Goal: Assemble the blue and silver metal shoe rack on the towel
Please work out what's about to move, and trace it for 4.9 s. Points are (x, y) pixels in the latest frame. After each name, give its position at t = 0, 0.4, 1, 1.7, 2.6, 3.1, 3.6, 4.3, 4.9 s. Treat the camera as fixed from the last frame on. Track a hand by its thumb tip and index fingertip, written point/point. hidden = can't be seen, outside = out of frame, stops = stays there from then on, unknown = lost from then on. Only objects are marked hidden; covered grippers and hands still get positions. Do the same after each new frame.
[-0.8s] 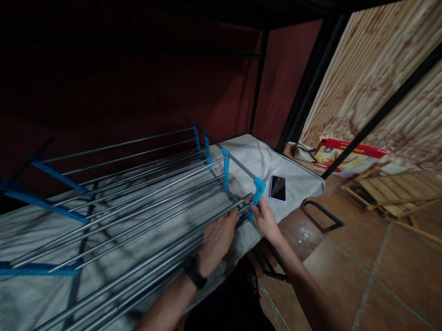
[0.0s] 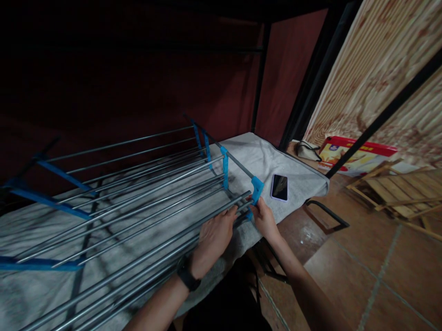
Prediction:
left hand: (234, 217)/(237, 208) (234, 218)/(237, 209) (235, 219)/(237, 210) (235, 204)/(237, 200) (237, 207)/(245, 198) (236, 205)/(243, 197) (236, 207)/(243, 198) (225, 203)/(226, 193) (47, 172)/(57, 171)
right hand: (251, 207)/(248, 201) (252, 207)/(248, 200) (250, 209)/(246, 200) (253, 197)/(253, 181) (252, 199)/(253, 180) (252, 199)/(252, 181) (252, 199)/(252, 180) (257, 204)/(254, 185) unknown

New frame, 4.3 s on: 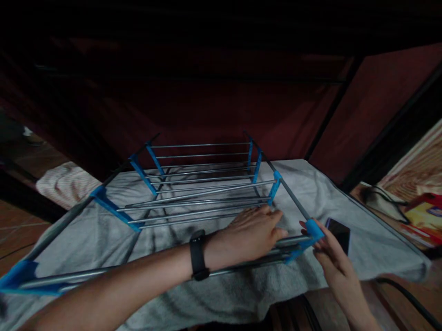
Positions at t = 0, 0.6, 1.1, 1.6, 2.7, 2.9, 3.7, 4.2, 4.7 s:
blue and silver metal shoe rack: (204, 202) (205, 200) (200, 192) (196, 193) stops
left hand: (287, 235)/(285, 222) (156, 155)/(160, 156) (133, 155)/(137, 158) (134, 157)/(143, 167) (135, 158)/(144, 169) stops

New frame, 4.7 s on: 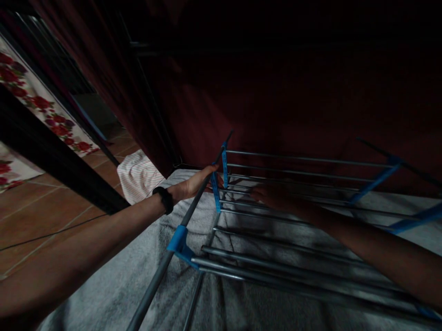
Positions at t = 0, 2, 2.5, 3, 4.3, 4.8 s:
blue and silver metal shoe rack: (297, 244) hidden hidden (300, 246) (307, 244) (322, 240)
silver metal rod: (294, 200) (266, 194) (290, 188) (309, 188) (310, 184) (321, 179)
right hand: (252, 195)/(255, 200) (260, 201)/(263, 199) (266, 190)/(269, 186) (266, 186)/(268, 181) (265, 184)/(268, 182) (342, 180)/(329, 166)

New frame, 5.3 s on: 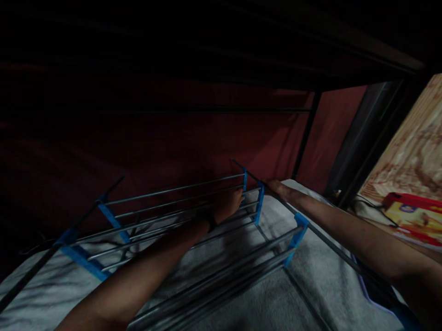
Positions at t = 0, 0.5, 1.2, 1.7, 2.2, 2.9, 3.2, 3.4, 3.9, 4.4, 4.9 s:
blue and silver metal shoe rack: (200, 248) (200, 246) (200, 248) (201, 250) (202, 252) (204, 255) (202, 262) (202, 262) (202, 262) (202, 262) (214, 270)
silver metal rod: hidden hidden hidden hidden hidden hidden (200, 290) (200, 290) (200, 290) (200, 290) (215, 278)
left hand: (245, 198)/(245, 197) (246, 198)/(248, 199) (244, 198)/(246, 198) (246, 198)/(246, 200) (246, 197)/(245, 201) (222, 191)/(223, 188) (195, 205)/(202, 192) (171, 228)/(185, 211) outside unknown

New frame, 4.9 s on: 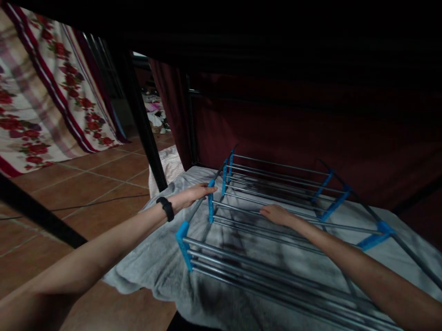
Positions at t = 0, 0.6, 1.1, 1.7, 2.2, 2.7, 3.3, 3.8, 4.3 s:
left hand: (219, 189)/(218, 190) (217, 187)/(217, 189) (219, 186)/(215, 188) (219, 180)/(216, 187) stops
right hand: (262, 211)/(263, 218) (263, 203)/(265, 208) (225, 195)/(223, 193) (211, 193)/(214, 191) (215, 193)/(214, 194) stops

